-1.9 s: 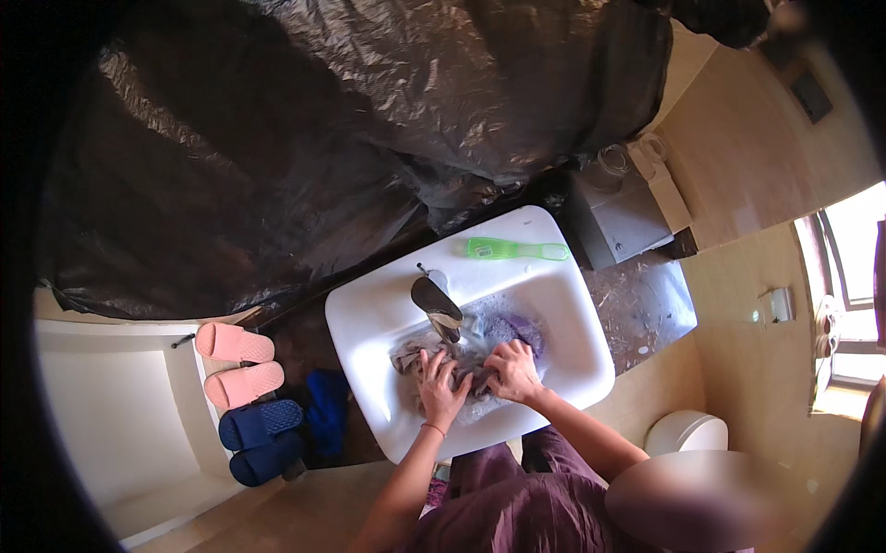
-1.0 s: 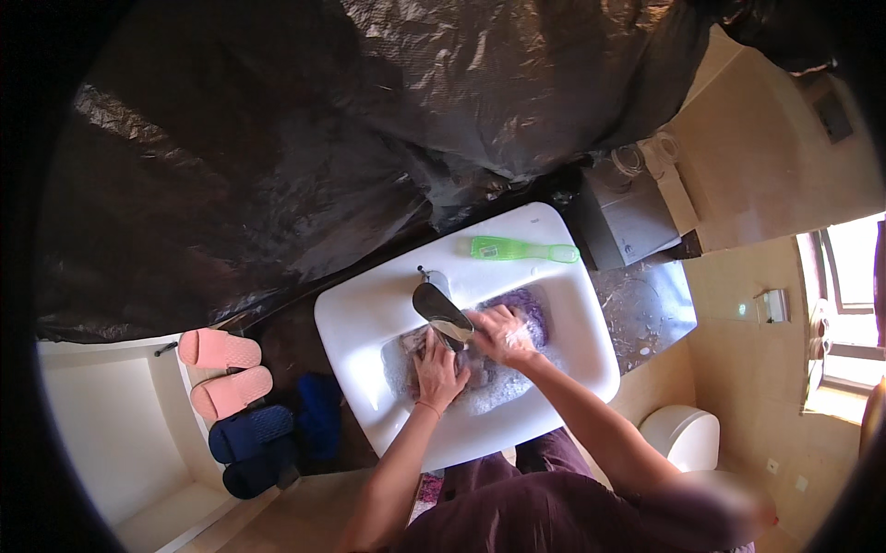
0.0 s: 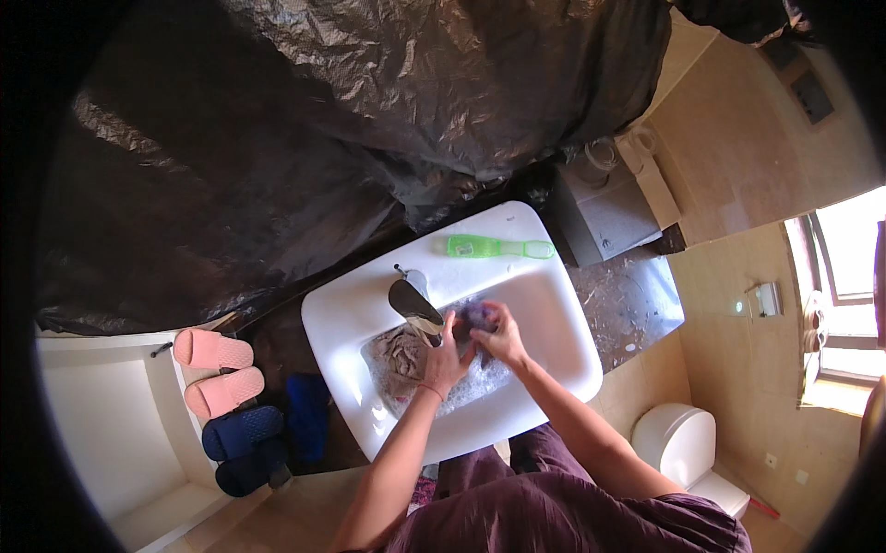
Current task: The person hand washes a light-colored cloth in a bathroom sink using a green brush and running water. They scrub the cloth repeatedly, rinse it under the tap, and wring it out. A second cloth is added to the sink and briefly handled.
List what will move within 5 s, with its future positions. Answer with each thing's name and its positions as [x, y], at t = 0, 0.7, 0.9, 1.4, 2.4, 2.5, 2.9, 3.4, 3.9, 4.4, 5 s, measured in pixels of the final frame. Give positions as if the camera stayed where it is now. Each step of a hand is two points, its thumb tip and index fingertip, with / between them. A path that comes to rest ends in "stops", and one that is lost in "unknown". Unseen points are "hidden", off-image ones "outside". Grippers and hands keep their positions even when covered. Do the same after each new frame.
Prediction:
purple striped cloth: [475, 324] [504, 348] [477, 342] [496, 341] [495, 353] [506, 362] [489, 367] [473, 383] [486, 368] [479, 339] [496, 350]
left hand: [473, 350]/[454, 315] [455, 374]/[455, 357] [479, 369]/[461, 333] [481, 348]/[470, 328] [503, 379]/[484, 347] [520, 395]/[502, 347] [432, 357]/[468, 344] [440, 343]/[472, 340] [482, 326]/[477, 323] [477, 316]/[468, 313] [480, 315]/[471, 318]
right hand: [473, 333]/[483, 305] [476, 356]/[483, 339] [482, 338]/[485, 330] [526, 323]/[516, 315] [514, 312]/[501, 330] [518, 309]/[483, 331] [512, 311]/[487, 323] [481, 337]/[484, 324] [492, 371]/[471, 359] [459, 362]/[483, 330] [488, 371]/[502, 329]

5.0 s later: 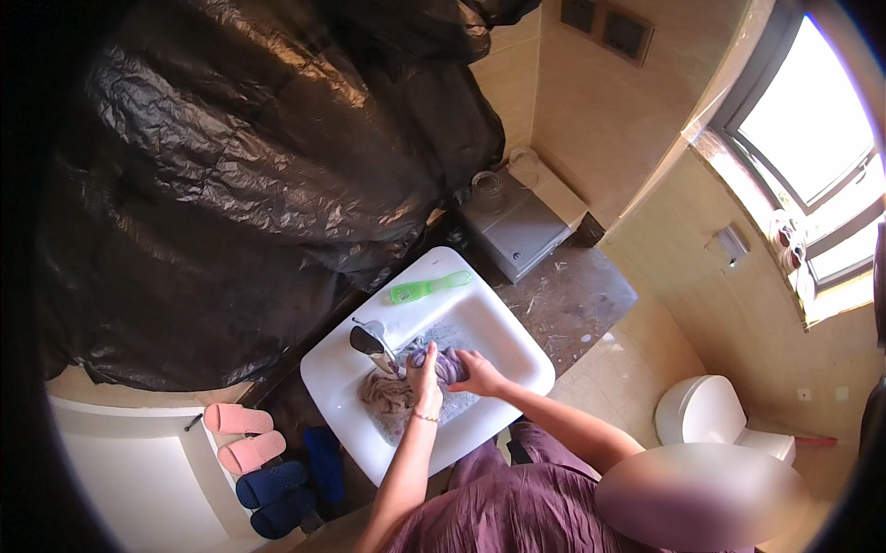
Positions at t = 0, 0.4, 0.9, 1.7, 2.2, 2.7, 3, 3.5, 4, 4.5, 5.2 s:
purple striped cloth: [439, 365] [496, 362] [572, 329] [595, 294] [557, 303] [561, 334] [499, 289] [534, 340] [594, 307] [561, 324] [593, 297]
left hand: [429, 344]/[427, 349] [486, 364]/[468, 342] [587, 334]/[589, 310] [532, 302]/[506, 294] [548, 294]/[510, 287] [568, 355]/[552, 348] [525, 310]/[502, 293] [567, 362]/[549, 349] [601, 343]/[577, 320] [566, 353]/[539, 343] [604, 309]/[591, 279]
right hand: [450, 389]/[455, 352] [541, 342]/[531, 345] [596, 328]/[575, 329] [618, 242]/[625, 220] [555, 278]/[558, 254] [556, 334]/[547, 328] [498, 311]/[492, 294] [551, 367]/[536, 357] [609, 311]/[598, 293] [546, 343]/[532, 329] [598, 280]/[593, 266]

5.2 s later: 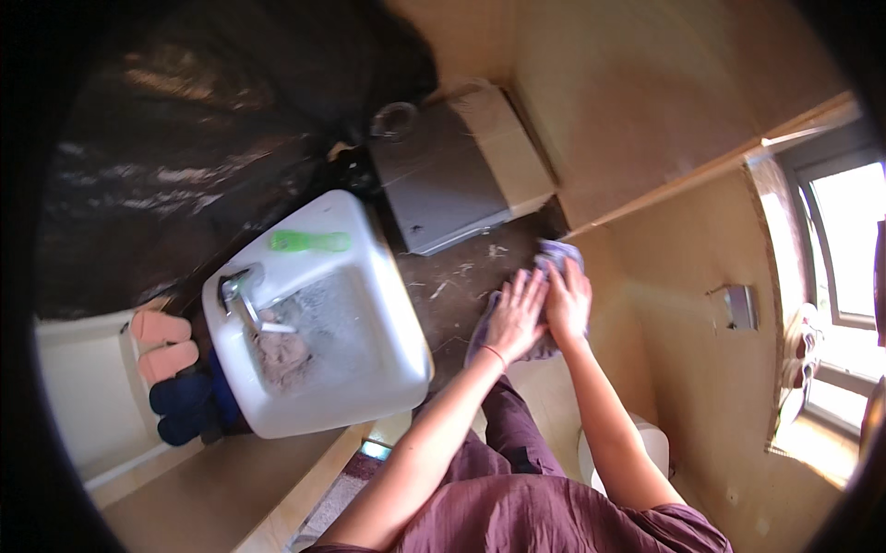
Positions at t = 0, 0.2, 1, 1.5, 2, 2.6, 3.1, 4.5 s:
purple striped cloth: [537, 304] [547, 333] [277, 374] [347, 346] [349, 340] [282, 360] [324, 349] [371, 339]
beige cloth: [282, 355] [282, 355] [282, 355] [282, 355] [282, 355] [282, 355] [282, 355] [285, 338]
left hand: [546, 325]/[544, 282] [538, 352]/[552, 330] [260, 396]/[259, 373] [333, 353]/[321, 330] [330, 341]/[323, 323] [268, 347]/[286, 341] [296, 340]/[317, 337] [307, 340]/[288, 320]
right hand: [554, 285]/[555, 265] [575, 322]/[577, 308] [296, 390]/[307, 365] [340, 344]/[343, 310] [354, 320]/[357, 311] [252, 397]/[261, 388] [327, 333]/[338, 313] [358, 329]/[354, 310]

